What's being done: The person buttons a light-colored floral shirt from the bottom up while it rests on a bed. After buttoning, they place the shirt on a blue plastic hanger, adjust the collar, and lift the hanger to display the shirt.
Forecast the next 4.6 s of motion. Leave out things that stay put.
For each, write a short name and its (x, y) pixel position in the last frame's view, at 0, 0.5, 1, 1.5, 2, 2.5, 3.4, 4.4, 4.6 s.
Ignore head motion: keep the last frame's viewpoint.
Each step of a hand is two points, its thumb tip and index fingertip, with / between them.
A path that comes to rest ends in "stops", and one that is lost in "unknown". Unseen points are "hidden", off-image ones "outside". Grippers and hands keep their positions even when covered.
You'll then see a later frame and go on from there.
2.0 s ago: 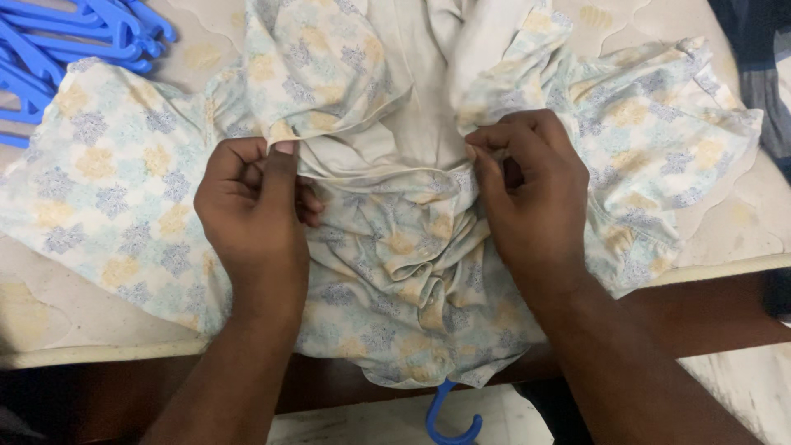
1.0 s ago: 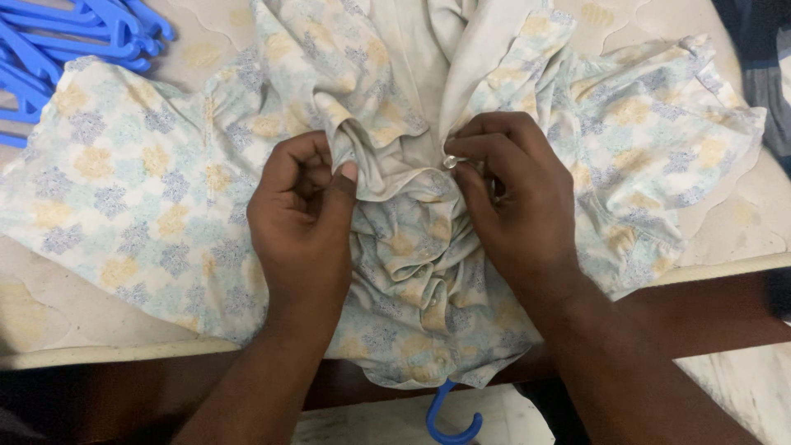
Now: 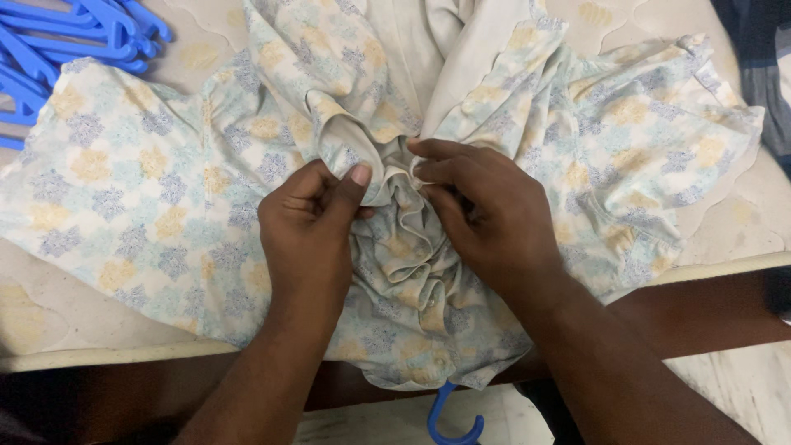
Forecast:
left hand: (363, 171)/(356, 211) (388, 184)/(367, 201) (379, 186)/(358, 200) (381, 185)/(374, 181) (379, 189)/(367, 160) (382, 184)/(367, 199) (357, 173)/(340, 159) (384, 185)/(378, 203) (390, 184)/(370, 202)
right hand: (423, 186)/(424, 172) (421, 197)/(423, 184) (441, 168)/(447, 161) (417, 201)/(423, 192) (420, 193)/(423, 190) (428, 184)/(429, 173) (397, 210)/(408, 205) (404, 198)/(398, 196) (402, 208)/(403, 197)

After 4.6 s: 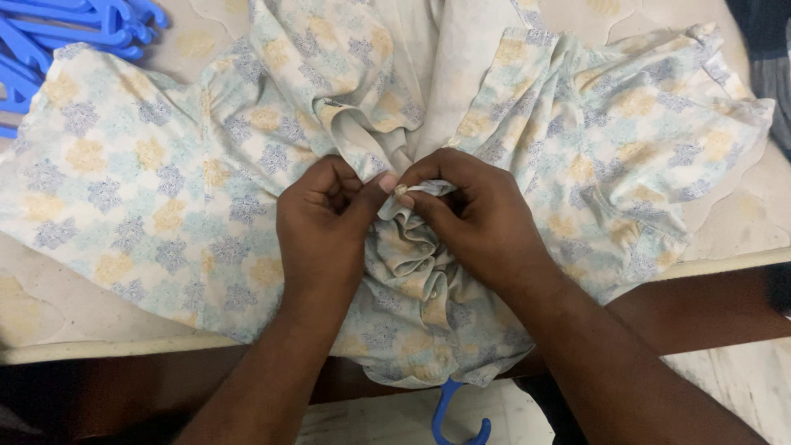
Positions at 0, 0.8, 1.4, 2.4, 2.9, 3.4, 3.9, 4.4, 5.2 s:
left hand: (392, 175)/(371, 193) (394, 183)/(389, 180) (400, 184)/(399, 181) (396, 186)/(396, 187) (398, 182)/(390, 195) (401, 184)/(402, 185) (404, 189)/(394, 188) (404, 192)/(403, 189) (398, 196)/(402, 185)
right hand: (404, 200)/(405, 189) (415, 192)/(417, 176) (411, 192)/(415, 177) (417, 186)/(413, 176) (414, 190)/(417, 180) (410, 195)/(414, 183) (405, 190)/(416, 168) (405, 191)/(389, 143) (414, 200)/(367, 161)

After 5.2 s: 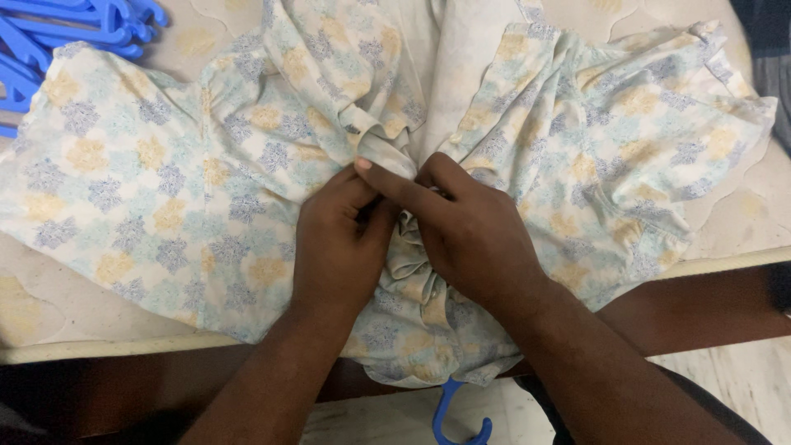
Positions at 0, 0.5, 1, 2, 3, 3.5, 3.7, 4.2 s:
right hand: (413, 201)/(366, 162) (414, 202)/(384, 134) (411, 192)/(378, 151) (404, 192)/(413, 175) (422, 199)/(370, 158) (399, 206)/(395, 175) (403, 205)/(410, 190) (410, 194)/(412, 183)

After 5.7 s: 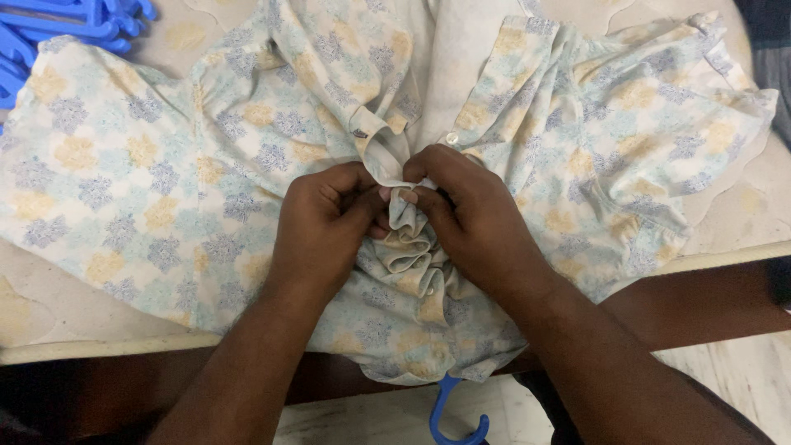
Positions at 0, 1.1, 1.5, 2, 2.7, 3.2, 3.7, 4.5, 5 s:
light floral shirt: (398, 158) (398, 158) (400, 160) (416, 154) (388, 87) (388, 79) (406, 99) (430, 110) (425, 83)
blue plastic hanger: (447, 383) (447, 383) (447, 383) (447, 383) (447, 383) (447, 383) (447, 383) (497, 420) (511, 429)
left hand: (384, 193)/(395, 196) (383, 196)/(390, 177) (382, 188)/(393, 178) (391, 157)/(389, 128) (424, 210)/(416, 155) (440, 230)/(415, 171) (438, 285)/(424, 188) (444, 376)/(472, 288) (459, 386)/(466, 297)
right hand: (405, 192)/(409, 180) (417, 188)/(422, 174) (434, 170)/(460, 172) (504, 101)/(503, 114) outside (426, 95)/(408, 40) (446, 267)/(434, 195) (493, 218)/(481, 169) (473, 242)/(464, 179)

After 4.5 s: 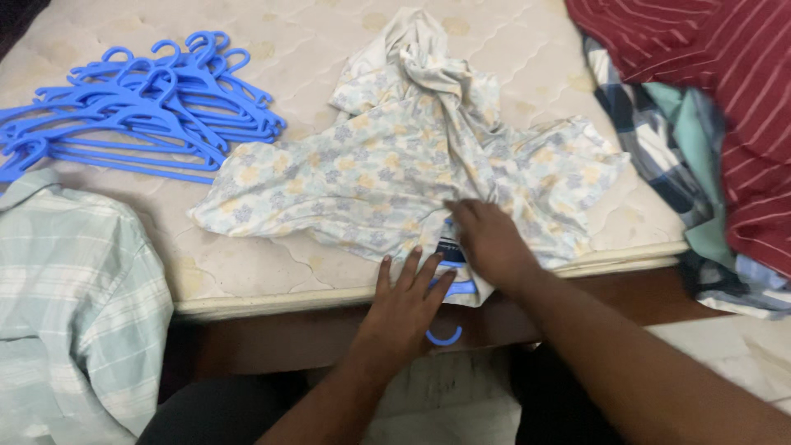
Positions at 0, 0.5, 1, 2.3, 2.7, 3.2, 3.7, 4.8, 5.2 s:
light floral shirt: (418, 173) (412, 159) (408, 163) (420, 166) (438, 163) (431, 153) (506, 44) (473, 62) (439, 43)
blue plastic hanger: (447, 292) (446, 279) (371, 235) outside outside outside hidden hidden hidden
left hand: (441, 341)/(451, 271) (442, 318)/(442, 266) (328, 168)/(307, 194) (416, 104)/(411, 71) (422, 27)/(421, 21) (428, 38)/(436, 9) outside outside outside
right hand: (463, 233)/(451, 205) (455, 254)/(445, 214) (435, 252)/(432, 236) (522, 39)/(526, 23) (529, 53)/(530, 42) outside outside outside outside

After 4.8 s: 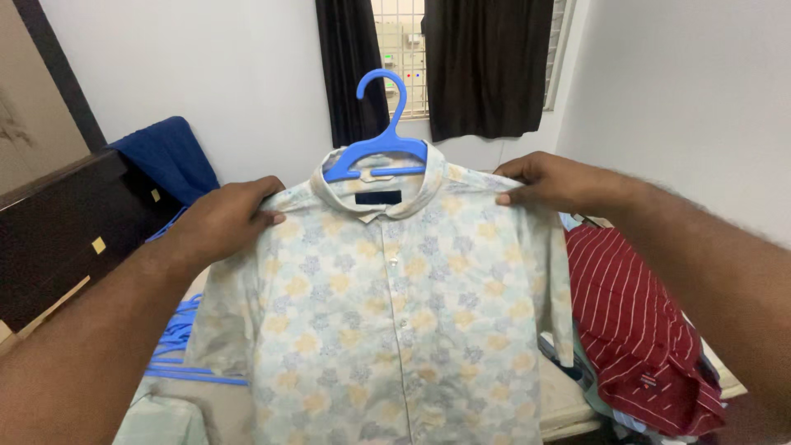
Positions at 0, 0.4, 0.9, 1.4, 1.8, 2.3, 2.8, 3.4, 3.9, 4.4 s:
light floral shirt: (395, 328) (383, 321) (401, 297) (369, 258) (385, 264) (412, 265) (405, 272) (407, 256) (384, 254) (376, 289)
blue plastic hanger: (384, 143) (372, 136) (380, 101) (408, 68) (417, 70) (427, 71) (425, 77) hidden hidden hidden
left hand: (286, 214)/(283, 195) (263, 199)/(257, 190) (283, 242)/(280, 199) (361, 407)/(339, 413) (323, 419)/(343, 422) (382, 430)/(357, 388) outside outside (347, 428)/(319, 427) outside
right hand: (494, 199)/(486, 190) (483, 186)/(479, 176) (490, 154)/(491, 150) (505, 134)/(505, 132) (515, 132)/(518, 129) (526, 132)/(529, 128) (530, 127)/(533, 122) (534, 120)/(536, 114) (524, 117)/(519, 110) (503, 156)/(503, 154)

